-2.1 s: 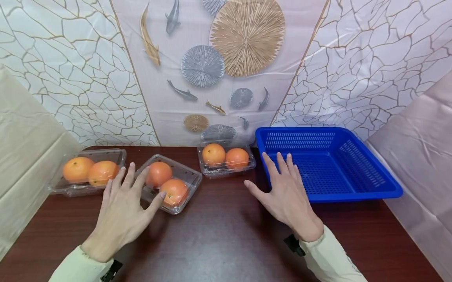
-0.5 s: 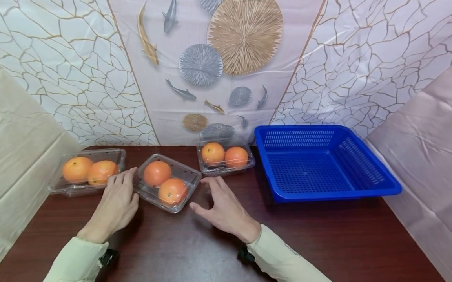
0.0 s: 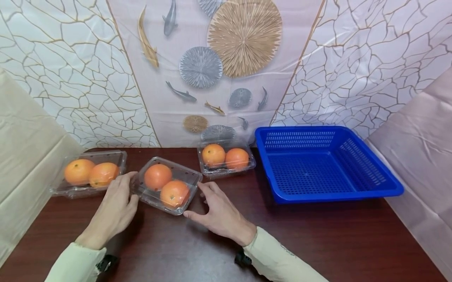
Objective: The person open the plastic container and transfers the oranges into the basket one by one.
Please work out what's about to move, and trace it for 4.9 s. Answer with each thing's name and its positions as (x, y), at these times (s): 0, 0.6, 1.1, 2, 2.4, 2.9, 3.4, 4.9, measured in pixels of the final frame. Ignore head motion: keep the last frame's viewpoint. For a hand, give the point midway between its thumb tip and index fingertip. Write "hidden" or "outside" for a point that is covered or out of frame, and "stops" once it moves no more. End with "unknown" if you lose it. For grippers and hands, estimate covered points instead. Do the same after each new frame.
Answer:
clear plastic clamshell container: (168, 186) (170, 193) (178, 201) (203, 206) (208, 206) (211, 203) (211, 202) (208, 202)
orange with green stem spot: (174, 194) (181, 200) (192, 206) (217, 212) (222, 212) (226, 208) (226, 207) (222, 206)
deep-colored orange: (158, 177) (159, 187) (165, 196) (189, 201) (195, 200) (198, 197) stops
left hand: (140, 181) (142, 191) (152, 202) (185, 214) (189, 214) (191, 213) (190, 214) (185, 219)
right hand: (196, 195) (198, 200) (207, 204) (232, 211) (239, 211) (244, 206) (243, 208) (240, 214)

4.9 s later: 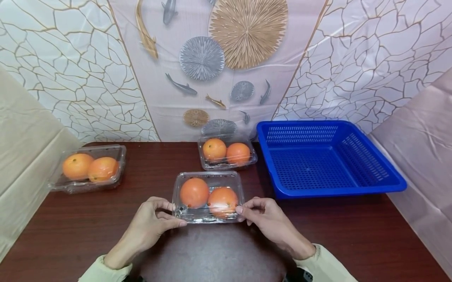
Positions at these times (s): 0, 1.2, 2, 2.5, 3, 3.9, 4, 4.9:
left hand: (186, 215) (188, 209) (187, 212) (188, 212) (186, 206) (183, 219) (183, 218) (183, 214)
right hand: (242, 210) (243, 212) (242, 213) (243, 211) (248, 201) (244, 173) (245, 168) (225, 187)

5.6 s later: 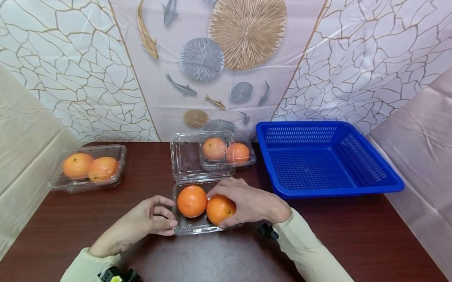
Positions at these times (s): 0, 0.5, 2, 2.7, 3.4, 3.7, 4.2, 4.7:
orange with green stem spot: (221, 210) (221, 209) (222, 206) (227, 203) (232, 197) (240, 190) (251, 179) (261, 171)
right hand: (218, 212) (218, 213) (217, 211) (220, 207) (226, 201) (232, 194) (244, 182) (255, 174)

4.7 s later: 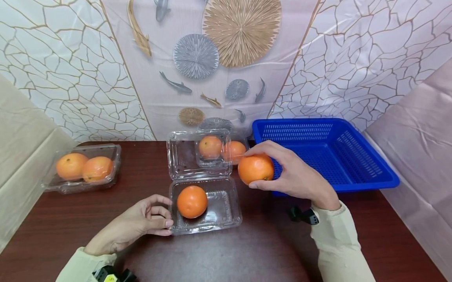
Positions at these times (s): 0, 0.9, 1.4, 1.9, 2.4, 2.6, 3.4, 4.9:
orange with green stem spot: (256, 169) (269, 161) (276, 157) (282, 156) (287, 157) (288, 158) (287, 166) (284, 175)
right hand: (251, 172) (265, 161) (272, 157) (278, 154) (282, 155) (282, 156) (281, 165) (282, 173)

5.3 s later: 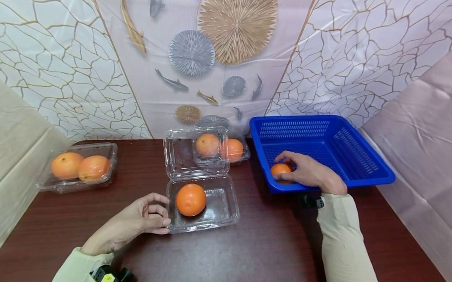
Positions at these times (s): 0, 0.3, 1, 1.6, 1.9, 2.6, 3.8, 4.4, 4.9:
right hand: (279, 168) (280, 164) (276, 156) (267, 155) (259, 157) (243, 165) (215, 182) (206, 189) (200, 195)

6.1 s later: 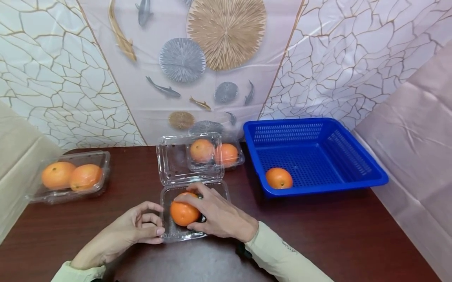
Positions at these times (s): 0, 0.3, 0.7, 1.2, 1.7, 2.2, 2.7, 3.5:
deep-colored orange: (185, 209) (185, 211) (187, 213) (194, 201) (199, 193) (204, 188) (210, 182) (220, 173)
right hand: (186, 214) (186, 214) (188, 215) (194, 203) (200, 194) (204, 190) (209, 185) (219, 176)

